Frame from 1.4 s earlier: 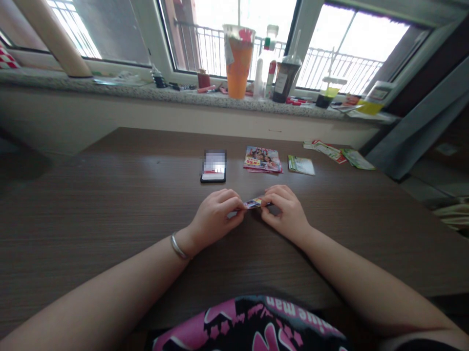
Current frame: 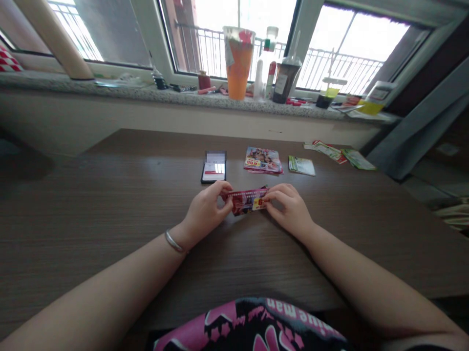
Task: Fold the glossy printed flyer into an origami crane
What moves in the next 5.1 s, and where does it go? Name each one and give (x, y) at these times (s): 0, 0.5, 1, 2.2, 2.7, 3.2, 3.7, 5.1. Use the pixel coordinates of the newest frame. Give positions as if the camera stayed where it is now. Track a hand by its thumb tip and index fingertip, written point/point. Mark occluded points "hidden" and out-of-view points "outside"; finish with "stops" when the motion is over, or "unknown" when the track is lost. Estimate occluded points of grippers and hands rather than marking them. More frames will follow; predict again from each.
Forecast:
left hand: (230, 198)/(232, 192) (237, 204)/(245, 201) (232, 198)/(238, 194) (242, 217)/(241, 217) (246, 230)/(255, 225) (247, 252)/(265, 234) (247, 254)/(266, 233) (248, 228)/(251, 205)
right hand: (267, 203)/(264, 202) (268, 201)/(264, 198) (261, 213)/(261, 214) (260, 213)/(258, 214) (262, 208)/(259, 209) (268, 201)/(264, 195) (265, 200)/(265, 198) (267, 197)/(271, 199)

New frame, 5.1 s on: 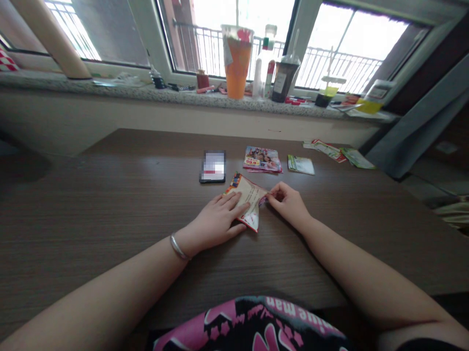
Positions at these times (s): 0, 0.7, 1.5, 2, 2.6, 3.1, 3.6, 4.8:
glossy printed flyer: (248, 201) (247, 202) (247, 201) (248, 208) (249, 210) (251, 210) (245, 202) (247, 203)
left hand: (247, 227)/(251, 205) (241, 219)/(246, 190) (242, 219)/(244, 183) (245, 216)/(246, 195) (245, 220)/(252, 197) (240, 220)/(254, 186) (246, 209)/(245, 197) (247, 206)/(249, 201)
right hand: (267, 196)/(271, 198) (262, 201)/(265, 201) (261, 203)/(262, 202) (261, 204)/(256, 204) (261, 203)/(261, 205) (260, 201)/(261, 201) (263, 206)/(255, 200) (259, 204)/(253, 203)

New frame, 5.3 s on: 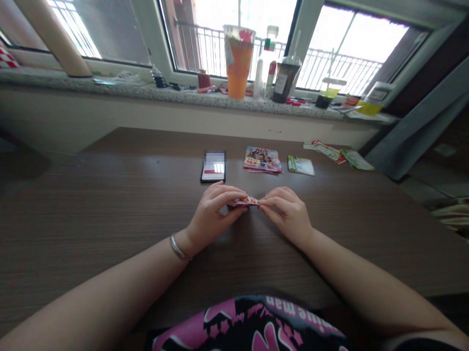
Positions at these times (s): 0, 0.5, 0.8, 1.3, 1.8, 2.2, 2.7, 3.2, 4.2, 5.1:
left hand: (246, 208)/(249, 199) (246, 206)/(247, 202) (244, 205)/(245, 204) (244, 207)/(242, 210) (249, 209)/(248, 212) (248, 210)/(251, 211) (249, 211)/(251, 213) (248, 211)/(249, 215) stops

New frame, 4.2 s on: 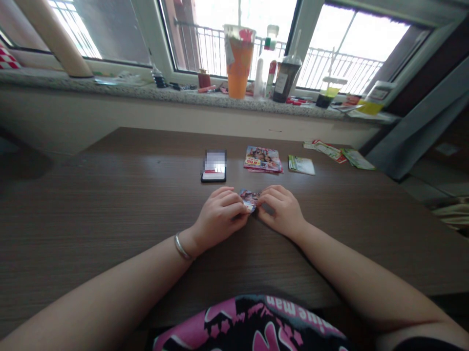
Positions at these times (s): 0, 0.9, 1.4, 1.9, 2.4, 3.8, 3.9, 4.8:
left hand: (247, 211)/(248, 214) (247, 211)/(247, 214) (249, 212)/(250, 210) (242, 206)/(243, 189) (241, 208)/(246, 197) (239, 228)/(246, 203) (237, 228)/(246, 202) (238, 224)/(237, 213)
right hand: (262, 207)/(258, 207) (259, 207)/(255, 208) (258, 209)/(255, 211) (265, 201)/(265, 201) (261, 204)/(257, 201) (264, 206)/(261, 198) stops

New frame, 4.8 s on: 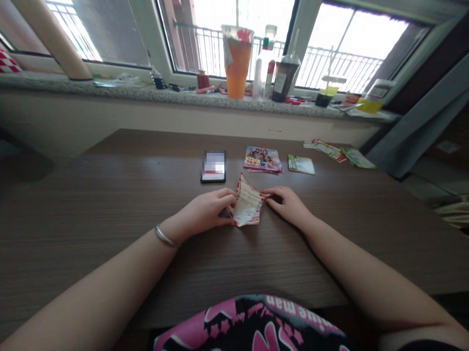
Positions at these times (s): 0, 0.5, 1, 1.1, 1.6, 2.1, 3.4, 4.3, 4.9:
left hand: (236, 223)/(235, 211) (235, 218)/(241, 199) (239, 225)/(244, 200) (239, 228)/(242, 201) (243, 218)/(241, 206) (244, 216)/(242, 208) (236, 198)/(233, 194) (243, 214)/(237, 182) (244, 212)/(241, 186)
right hand: (267, 199)/(261, 194) (267, 201)/(261, 195) (266, 202)/(261, 195) (266, 202)/(260, 195) (266, 203)/(259, 196) (264, 202)/(265, 196) (267, 195)/(271, 195) (269, 191)/(273, 197) (263, 198)/(264, 193)

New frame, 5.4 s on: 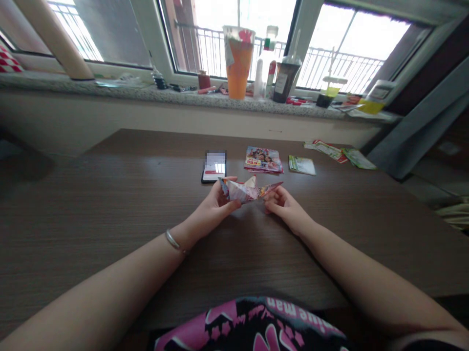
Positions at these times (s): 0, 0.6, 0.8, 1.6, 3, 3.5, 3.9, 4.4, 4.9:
left hand: (242, 200)/(237, 180) (243, 198)/(239, 184) (243, 199)/(237, 181) (240, 197)/(235, 196) (239, 198)/(237, 198) (243, 202)/(238, 202) (243, 198)/(236, 200) (243, 197)/(231, 198) (244, 196)/(240, 199)
right hand: (263, 203)/(265, 192) (261, 201)/(265, 202) (262, 200)/(268, 202) (261, 200)/(267, 205) (264, 198)/(270, 203) (261, 204)/(262, 206) (262, 197)/(266, 202) (264, 195)/(274, 200) (261, 198)/(273, 194)

